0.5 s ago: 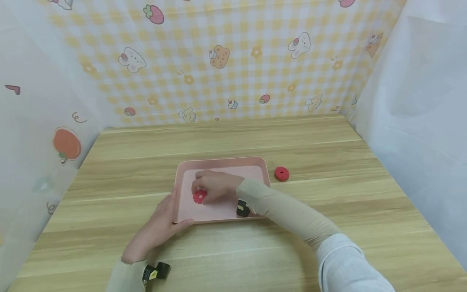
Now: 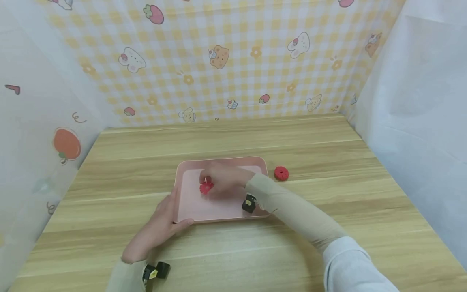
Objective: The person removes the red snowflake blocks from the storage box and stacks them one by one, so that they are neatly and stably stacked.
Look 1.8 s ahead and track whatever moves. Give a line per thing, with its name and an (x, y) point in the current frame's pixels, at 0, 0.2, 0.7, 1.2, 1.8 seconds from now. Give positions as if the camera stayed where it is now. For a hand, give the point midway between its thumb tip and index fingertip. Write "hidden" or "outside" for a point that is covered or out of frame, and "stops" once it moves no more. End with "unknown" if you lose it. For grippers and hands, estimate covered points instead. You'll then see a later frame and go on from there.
red snowflake block: (207, 187) (213, 183) (234, 170) (263, 165) (280, 170)
right hand: (202, 191) (208, 188) (229, 173) (258, 167) (277, 172)

